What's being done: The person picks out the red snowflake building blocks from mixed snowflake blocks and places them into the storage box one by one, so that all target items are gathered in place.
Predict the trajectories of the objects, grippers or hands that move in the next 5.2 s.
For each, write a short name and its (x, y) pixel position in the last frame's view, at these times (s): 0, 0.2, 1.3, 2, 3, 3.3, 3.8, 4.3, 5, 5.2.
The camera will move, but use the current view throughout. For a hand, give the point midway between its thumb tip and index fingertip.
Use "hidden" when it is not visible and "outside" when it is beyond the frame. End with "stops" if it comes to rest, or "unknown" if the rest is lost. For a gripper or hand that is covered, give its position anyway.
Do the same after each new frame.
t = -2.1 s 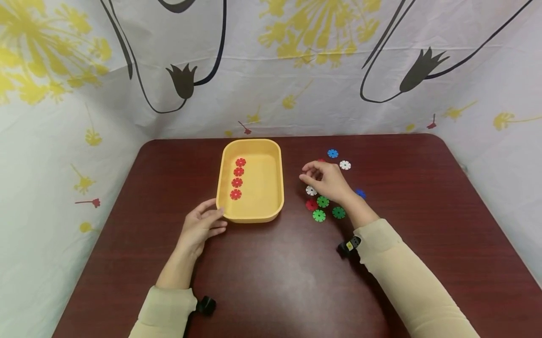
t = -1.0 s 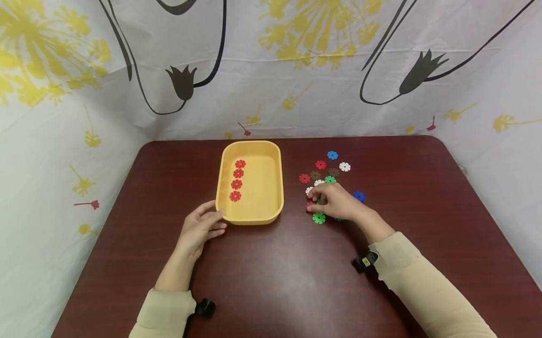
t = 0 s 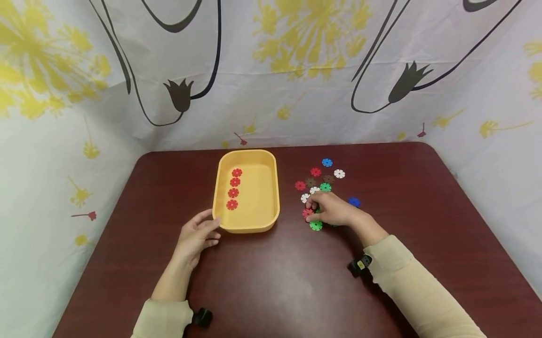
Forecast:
red snowflake block: (307, 214) (308, 213) (309, 200) (302, 181) (281, 177) (275, 179) (263, 183) (251, 185) (239, 188) (233, 193)
right hand: (313, 216) (312, 214) (311, 203) (303, 184) (283, 179) (277, 180) (265, 185) (254, 187) (240, 191) (235, 195)

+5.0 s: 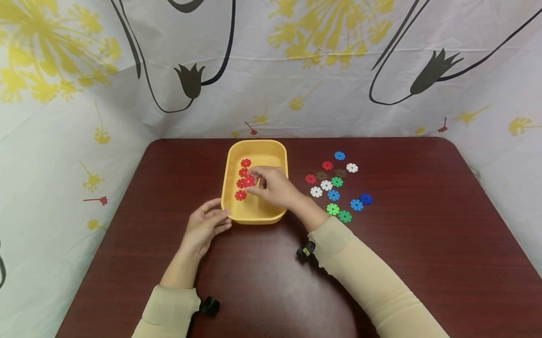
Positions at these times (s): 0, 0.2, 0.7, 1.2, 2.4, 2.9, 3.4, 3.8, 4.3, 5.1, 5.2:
red snowflake block: (249, 180) (243, 185) (241, 199) (242, 207) stops
right hand: (250, 183) (245, 187) (244, 204) (245, 209) (266, 174) (289, 162) (313, 150) (323, 150) (331, 158) (332, 165) (332, 164)

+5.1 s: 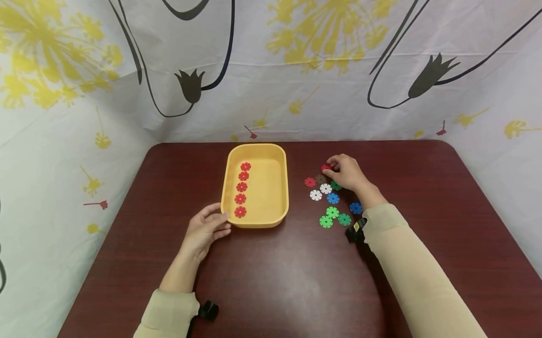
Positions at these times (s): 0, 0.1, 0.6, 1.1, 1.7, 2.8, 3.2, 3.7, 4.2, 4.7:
red snowflake block: (326, 168) (326, 168) (326, 167) (326, 166) (327, 166) (329, 163) (326, 159) (318, 153) (308, 150) (298, 149)
right hand: (331, 168) (331, 167) (331, 167) (331, 168) (331, 166) (332, 164) (328, 159) (321, 153) (311, 151) (300, 150)

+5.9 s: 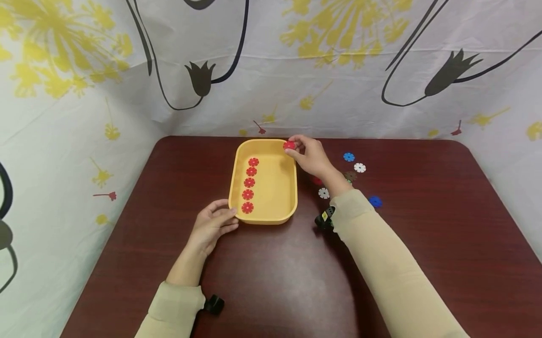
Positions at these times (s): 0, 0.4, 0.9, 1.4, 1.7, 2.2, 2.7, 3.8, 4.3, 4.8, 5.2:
red snowflake block: (290, 146) (285, 144) (273, 145) (264, 148) (261, 149) (261, 153) (266, 161) stops
right hand: (292, 146) (287, 144) (274, 146) (265, 149) (263, 149) (263, 156) (268, 164) (271, 145) (285, 144) (303, 148) (310, 157)

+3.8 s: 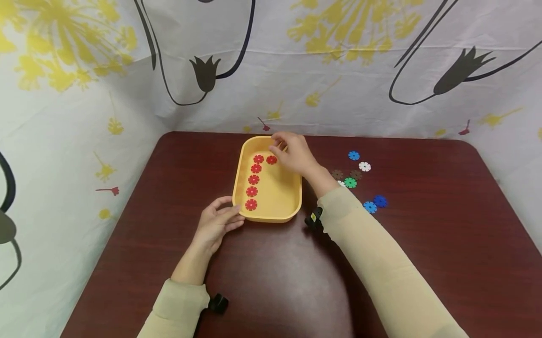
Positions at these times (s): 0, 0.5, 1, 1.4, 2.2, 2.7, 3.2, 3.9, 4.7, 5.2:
red snowflake block: (322, 179) (322, 179) (322, 179) (322, 179) (322, 179) (323, 177) (323, 177) (323, 178) (325, 175) (325, 161)
right hand: (275, 142) (290, 141) (308, 146) (314, 156) (323, 170) (327, 180) (328, 180) (327, 179) (327, 177) (326, 164)

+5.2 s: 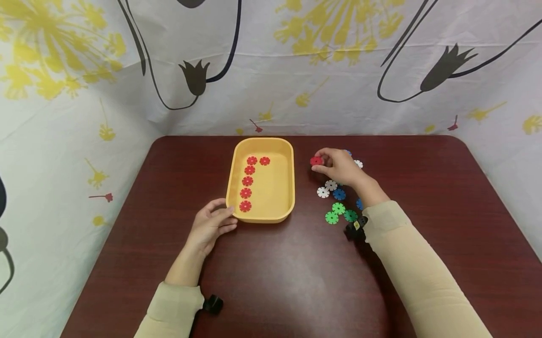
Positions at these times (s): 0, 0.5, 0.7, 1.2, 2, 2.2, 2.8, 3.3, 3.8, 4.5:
red snowflake block: (317, 161) (311, 151) (308, 151) (300, 152) (285, 151) (281, 150) (266, 152) (261, 154) (260, 162) (263, 168)
right hand: (318, 163) (314, 155) (309, 154) (300, 154) (287, 154) (282, 152) (266, 156) (261, 159) (262, 166) (264, 167)

